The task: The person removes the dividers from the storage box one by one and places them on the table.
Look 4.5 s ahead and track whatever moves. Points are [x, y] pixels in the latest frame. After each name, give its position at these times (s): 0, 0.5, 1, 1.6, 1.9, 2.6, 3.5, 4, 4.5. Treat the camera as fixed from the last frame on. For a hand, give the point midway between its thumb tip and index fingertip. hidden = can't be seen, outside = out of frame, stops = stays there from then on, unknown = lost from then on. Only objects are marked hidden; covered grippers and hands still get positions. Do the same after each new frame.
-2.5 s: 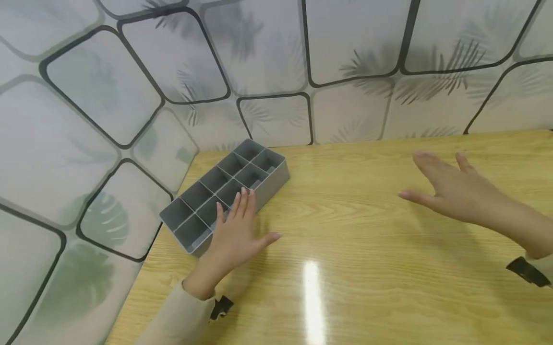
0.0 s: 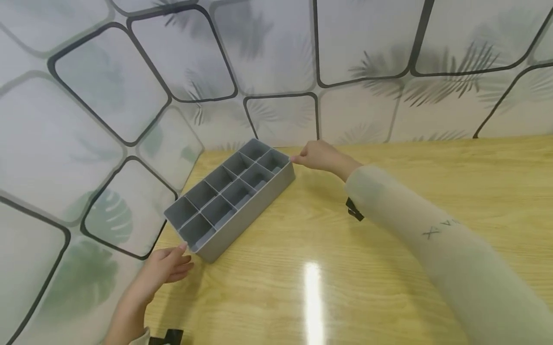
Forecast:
gray compartment storage box: [231, 196] [231, 196] [233, 198] [243, 198] [249, 197] [263, 194] [290, 190] [306, 191] [318, 191]
left hand: [187, 247] [196, 246] [197, 248] [202, 248] [207, 246] [213, 245] [233, 234] [245, 229] [250, 224]
right hand: [297, 164] [289, 162] [297, 163] [308, 167] [314, 170] [327, 165] [352, 174] [368, 184] [386, 194]

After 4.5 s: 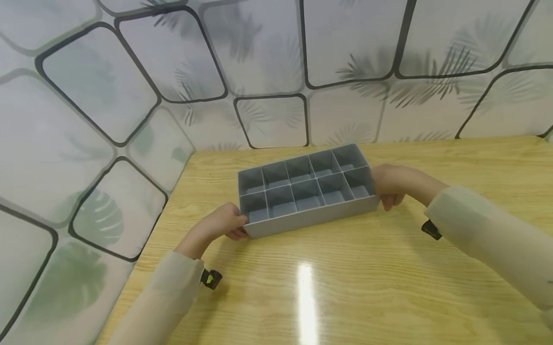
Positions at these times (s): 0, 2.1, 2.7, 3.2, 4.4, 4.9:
gray compartment storage box: [308, 190] [344, 207] stops
gray plastic divider: [336, 161] [336, 161] [336, 161] [336, 161] [381, 190] [380, 190]
left hand: [241, 224] [267, 234] [267, 234] [268, 223] stops
right hand: [372, 193] [433, 236] [430, 236] [430, 211] [389, 192] [388, 192]

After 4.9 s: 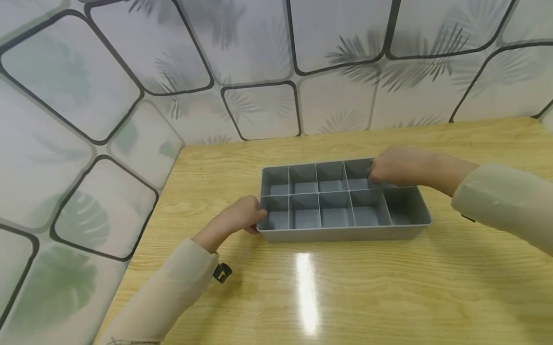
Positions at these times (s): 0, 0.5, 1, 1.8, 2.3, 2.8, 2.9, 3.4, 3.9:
left hand: [261, 218] [263, 196] [310, 180] [340, 190] stops

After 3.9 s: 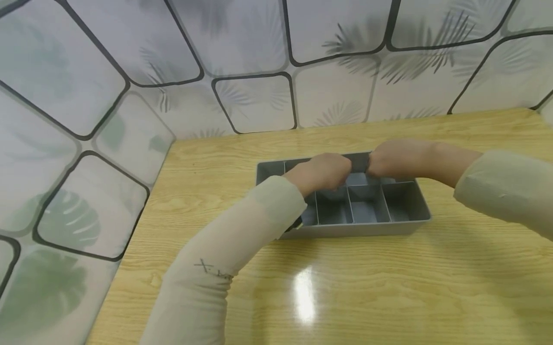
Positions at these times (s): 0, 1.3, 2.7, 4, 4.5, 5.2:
gray plastic divider: [375, 173] [398, 146] hidden [420, 145] stops
right hand: [386, 170] [415, 129] unknown

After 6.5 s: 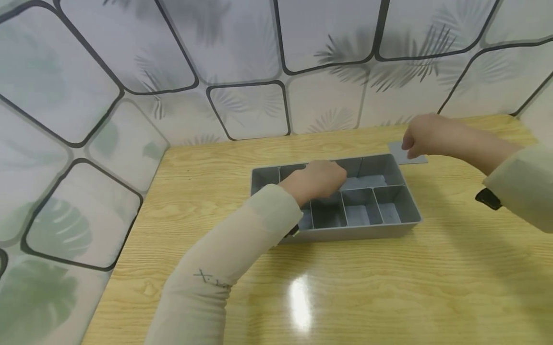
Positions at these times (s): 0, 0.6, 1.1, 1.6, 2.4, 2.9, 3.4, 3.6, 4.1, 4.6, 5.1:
left hand: [330, 190] [330, 191] [329, 192] [329, 190] [330, 189] [330, 190] [330, 193] [330, 196] [306, 183] [245, 197] [254, 223]
right hand: [407, 154] [393, 178] [377, 200] [380, 213] [384, 212] [387, 204] [392, 199] [394, 197] [392, 199] [392, 195] [391, 194]

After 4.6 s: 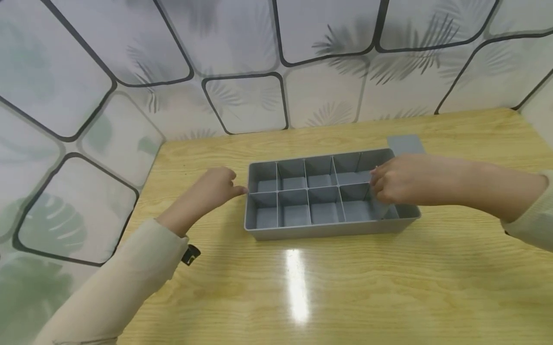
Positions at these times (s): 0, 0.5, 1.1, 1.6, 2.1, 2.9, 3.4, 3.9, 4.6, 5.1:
gray plastic divider: [380, 203] [380, 204] [379, 200] [380, 198] [380, 200] [380, 201] [381, 200] [378, 203] [387, 170] [399, 155]
left hand: [242, 192] [250, 218] [250, 218] [246, 218] [246, 217] [250, 205] [294, 183] [292, 191] [292, 185] [292, 183]
right hand: [391, 190] [390, 189] [394, 186] [394, 183] [392, 182] [393, 184] [392, 184] [389, 187] [406, 155] [420, 149]

